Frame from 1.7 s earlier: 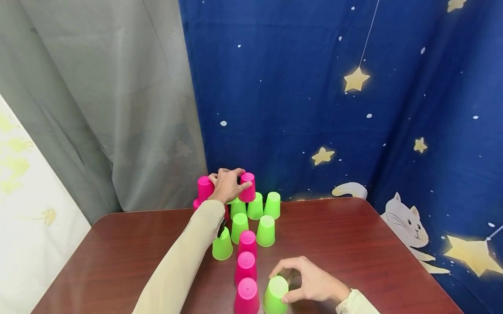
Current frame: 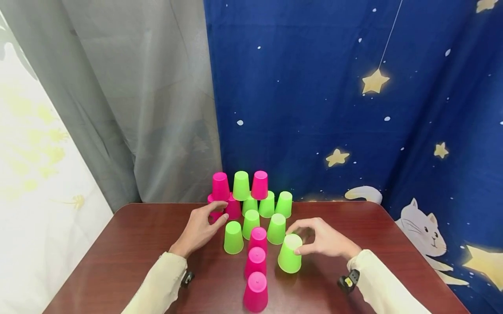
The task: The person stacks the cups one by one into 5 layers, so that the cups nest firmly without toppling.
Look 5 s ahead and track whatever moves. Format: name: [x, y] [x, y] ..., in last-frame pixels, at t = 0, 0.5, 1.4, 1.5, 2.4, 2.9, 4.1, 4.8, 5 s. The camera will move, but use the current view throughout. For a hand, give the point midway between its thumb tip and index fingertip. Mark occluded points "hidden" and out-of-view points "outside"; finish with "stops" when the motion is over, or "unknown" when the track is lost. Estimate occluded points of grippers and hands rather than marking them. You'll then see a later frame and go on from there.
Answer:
green plastic cup: [291, 254] [286, 232] [282, 192] [283, 191] [280, 185] stops
green plastic cup: [233, 237] [233, 237] [234, 237] [234, 237] [234, 238] [235, 237] [225, 197] [226, 182] [227, 175]
left hand: [223, 211] [225, 227] [230, 230] [230, 230] [230, 231] [229, 231] [219, 190] [220, 173] [221, 167]
right hand: [286, 245] [282, 224] [276, 184] [277, 182] [276, 176] [273, 176] [277, 192] [272, 216] [272, 219]

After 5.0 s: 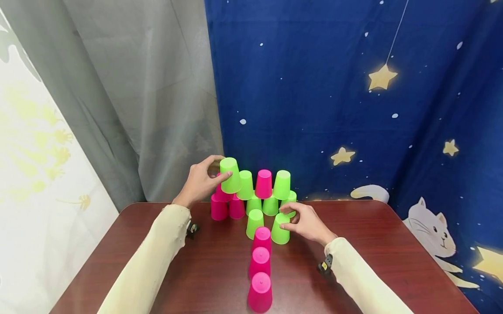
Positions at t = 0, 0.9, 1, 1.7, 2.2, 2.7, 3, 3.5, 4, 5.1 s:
green plastic cup: [230, 175] [233, 166] stops
green plastic cup: [281, 229] [280, 229] [280, 229] [279, 228] [279, 228] [281, 221] [281, 219] [279, 211] [273, 197] [259, 162]
left hand: [224, 167] [226, 157] [226, 157] [224, 161] [213, 166] [212, 181] [216, 192] [229, 213] [244, 231] [260, 236]
right hand: [276, 219] [277, 221] [277, 221] [275, 222] [275, 221] [277, 215] [278, 211] [276, 205] [271, 190] [254, 152]

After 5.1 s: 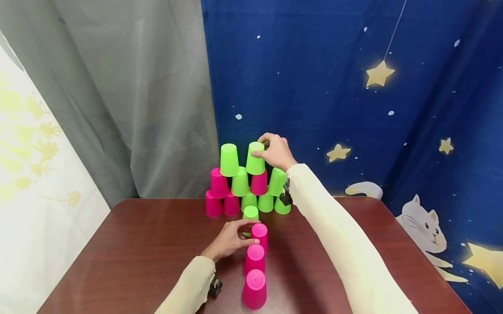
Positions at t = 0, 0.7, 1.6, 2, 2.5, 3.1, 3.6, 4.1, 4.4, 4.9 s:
pink plastic cup: [259, 235] [257, 235] [247, 225] [246, 209] [264, 184] [273, 161] stops
left hand: [255, 233] [253, 231] [243, 216] [241, 199] [258, 174] [269, 150] [271, 151] [268, 151] stops
right hand: [250, 149] [244, 149] [264, 164] [268, 195] [254, 240] [252, 247] [252, 249] [251, 251] [251, 250] [250, 256]

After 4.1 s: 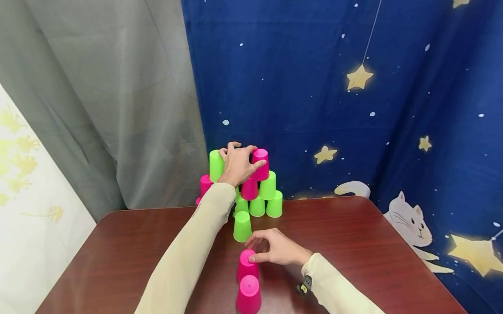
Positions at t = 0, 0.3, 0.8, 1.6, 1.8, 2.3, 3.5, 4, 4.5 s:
pink plastic cup: [248, 264] [248, 264] [247, 264] [248, 263] [248, 262] [248, 251] [252, 197] [255, 170] [254, 146]
left hand: [256, 154] [255, 153] [252, 154] [222, 153] [215, 168] [217, 213] [242, 294] [247, 294] [247, 296]
right hand: [243, 255] [242, 254] [242, 259] [242, 259] [243, 257] [243, 244] [246, 185] [250, 158] [249, 135]

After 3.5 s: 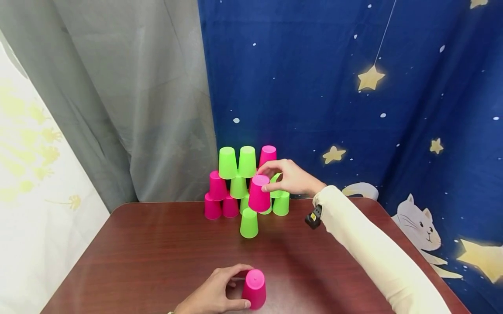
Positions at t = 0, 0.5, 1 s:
pink plastic cup: [260, 194] [264, 167] [264, 144]
right hand: [255, 182] [259, 156] [259, 133]

